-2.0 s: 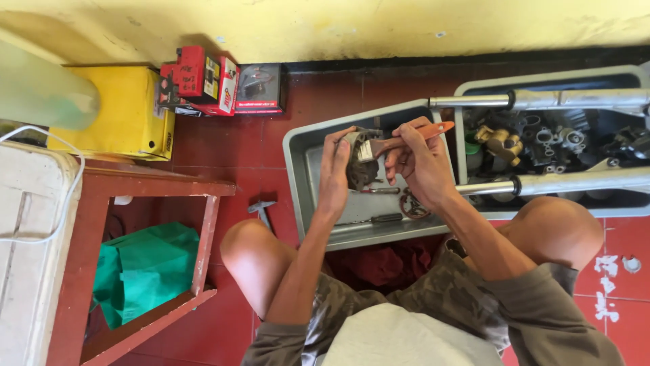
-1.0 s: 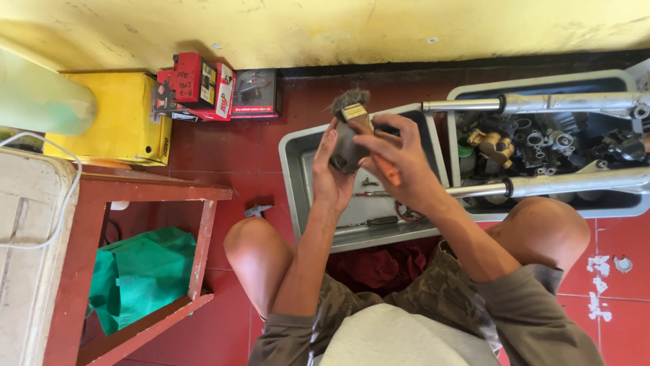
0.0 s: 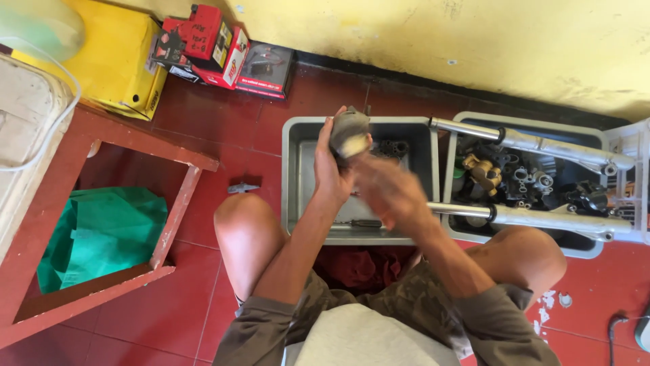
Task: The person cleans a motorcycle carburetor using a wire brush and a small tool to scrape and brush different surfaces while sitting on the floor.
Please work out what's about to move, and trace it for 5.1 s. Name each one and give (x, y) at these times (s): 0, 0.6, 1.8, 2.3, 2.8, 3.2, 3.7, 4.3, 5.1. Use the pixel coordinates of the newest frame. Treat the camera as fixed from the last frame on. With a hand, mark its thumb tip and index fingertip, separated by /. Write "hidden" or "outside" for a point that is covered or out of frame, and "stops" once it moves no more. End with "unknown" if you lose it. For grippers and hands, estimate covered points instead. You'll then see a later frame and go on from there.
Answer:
grey metal carburetor body: (349, 134) (354, 136) (339, 136) (346, 160) (357, 142) (346, 141) (349, 143) (345, 143) (358, 237)
brush with orange handle: (370, 177) (394, 161) (375, 194) (386, 180) (385, 158) (389, 157) (401, 153) (410, 150) (370, 191)
left hand: (330, 118)/(343, 108) (337, 123)/(348, 117) (297, 128)/(322, 118) (315, 138)/(336, 141) (327, 118)/(347, 125) (311, 117)/(335, 123) (331, 117)/(340, 127) (331, 115)/(334, 124) (353, 214)/(356, 222)
right hand: (367, 182)/(359, 171) (374, 170)/(372, 148) (368, 196)/(359, 183) (366, 166)/(370, 148) (368, 146)/(375, 126) (363, 140)/(355, 125) (383, 140)/(377, 127) (385, 140)/(381, 128) (358, 195)/(357, 194)

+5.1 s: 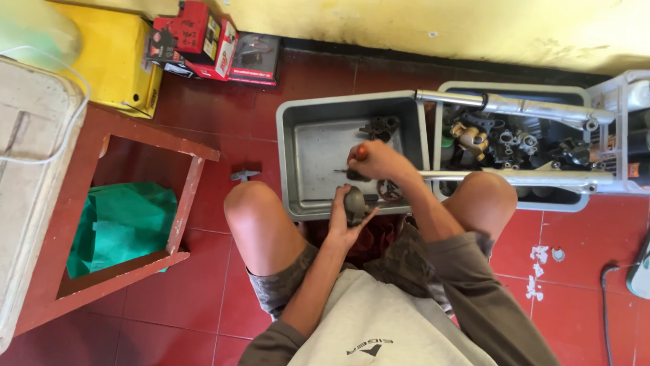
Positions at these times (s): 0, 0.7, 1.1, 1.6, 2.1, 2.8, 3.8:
grey metal carburetor body: (354, 206) (347, 194) (346, 170) (354, 67) (328, 72) (324, 73) (327, 77)
brush with orange handle: (361, 161) (374, 200) (375, 168) (405, 51) (369, 108) (401, 102) (406, 89)
left hand: (348, 184)/(352, 193) (348, 187)/(341, 187) (342, 160)/(338, 162) (337, 50)/(353, 39) (312, 72)/(315, 61) (310, 81)/(318, 70) (306, 83)/(326, 69)
right hand: (350, 166)/(349, 165) (361, 182)/(354, 181) (357, 152)/(350, 154) (393, 43)/(385, 37) (337, 98)/(329, 94) (378, 91)/(364, 96) (379, 79)/(370, 76)

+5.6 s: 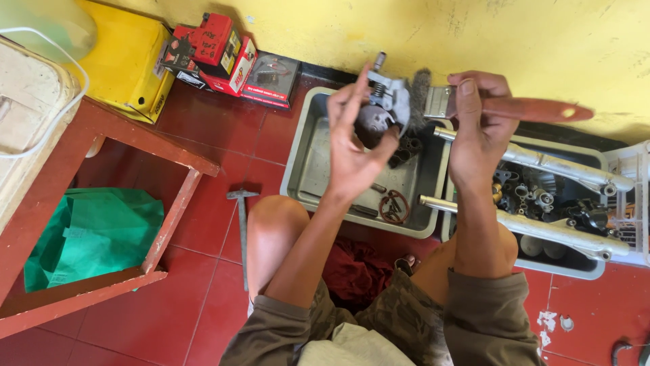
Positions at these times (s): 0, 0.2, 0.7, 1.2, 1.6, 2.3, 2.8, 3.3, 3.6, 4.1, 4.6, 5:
grey metal carburetor body: (382, 106) (378, 103) (383, 89) (388, 110) (381, 106) (346, 92) (353, 95) (362, 109) (363, 105) (362, 105) (382, 119) (386, 125)
brush with orange handle: (496, 106) (481, 103) (488, 102) (472, 127) (461, 128) (434, 144) (431, 162) (473, 140) (436, 161) (426, 152) (423, 123) (425, 136)
small metal adjuster screw: (380, 61) (354, 60) (366, 39) (375, 70) (372, 69) hidden hidden (315, 88) (326, 89) (339, 80) hidden hidden
left hand: (392, 134)/(367, 77) (385, 120)/(371, 80) (375, 107)/(358, 67) (406, 126)/(367, 67) (404, 126)/(364, 69) (327, 95)/(357, 70) (336, 99)/(361, 77) (375, 116)/(344, 78) (366, 106)/(345, 77) (355, 103)/(347, 78) (389, 133)/(390, 90) (389, 140)/(395, 91)
right hand: (468, 85)/(457, 82) (454, 86)/(452, 74) (453, 84)/(453, 70) (426, 108)/(430, 97) (421, 117)/(425, 98) (400, 128)/(401, 119) (394, 143)/(394, 131) (424, 118)/(427, 108) (397, 137)/(400, 127) (395, 140)/(392, 129) (410, 115)/(430, 146) (410, 126)/(425, 140)

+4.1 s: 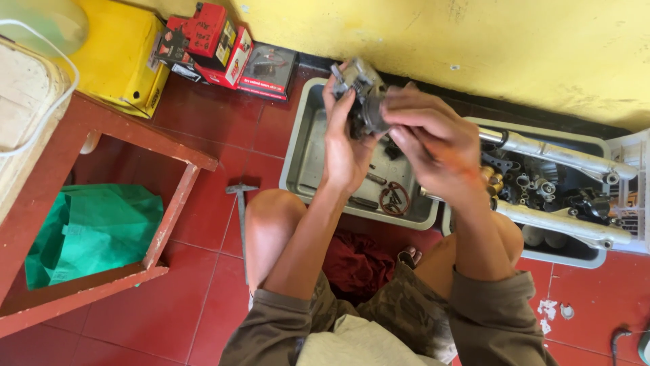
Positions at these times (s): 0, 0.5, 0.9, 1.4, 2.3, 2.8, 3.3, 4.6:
grey metal carburetor body: (361, 97) (381, 111) stops
brush with orange handle: (427, 144) (422, 115) (425, 128) (449, 120) (446, 115) (444, 116) (443, 120) (448, 117)
small metal adjuster screw: (336, 71) hidden hidden hidden hidden hidden (419, 115) (415, 115)
left hand: (353, 95)/(344, 70) (388, 125)/(388, 81) (389, 133)/(394, 82) (377, 133)/(393, 84) (376, 129)/(388, 81) stops
right hand: (395, 132)/(391, 122) (410, 106)/(430, 138) (409, 118)/(425, 132) (417, 120)/(429, 134) (420, 114)/(420, 120) (414, 115)/(417, 121) (413, 115)/(410, 114) (415, 115)/(413, 116)

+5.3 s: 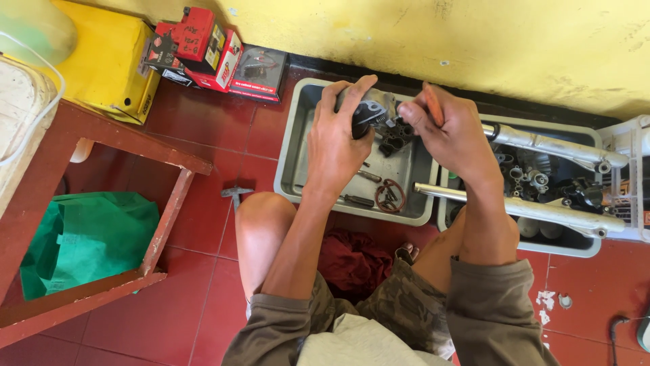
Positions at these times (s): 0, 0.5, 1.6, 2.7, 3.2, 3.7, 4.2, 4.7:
right hand: (403, 108)/(408, 116) (401, 112)/(400, 113) (405, 106)/(412, 108) (401, 110)/(407, 120) (402, 115)/(396, 109) (402, 114)/(397, 111) (402, 112)/(402, 120) (407, 110)/(400, 102)

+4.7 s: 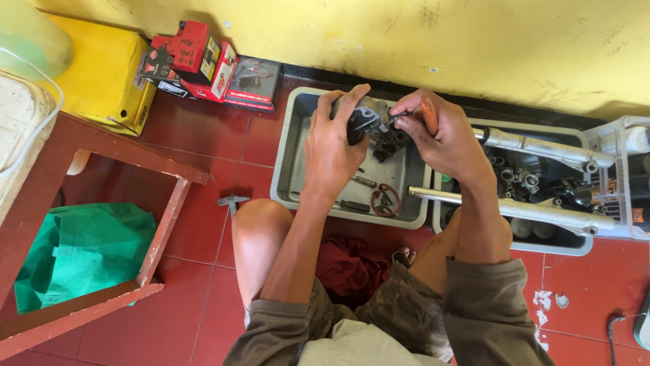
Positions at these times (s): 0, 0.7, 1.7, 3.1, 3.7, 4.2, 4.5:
grey metal carburetor body: (365, 119) (365, 119) (344, 106) (339, 106) (397, 116) (429, 127) (374, 145)
brush with orange handle: (429, 117) (433, 117) (451, 108) (497, 102) (522, 120) (465, 151) (414, 165)
small metal adjuster screw: (399, 116) (404, 116) (414, 103) (438, 92) (466, 110) (416, 141) (399, 151)
left hand: (360, 132)/(365, 84) (360, 132)/(365, 85) (352, 113)/(333, 67) (362, 112)/(329, 81) (419, 124)/(396, 91) (444, 140)/(430, 113) (391, 145)/(368, 135)
right hand: (397, 114)/(390, 107) (397, 119)/(391, 110) (402, 108)/(404, 98) (448, 86)/(451, 80) (468, 117)/(469, 108) (445, 173)/(438, 156) (413, 190)/(409, 184)

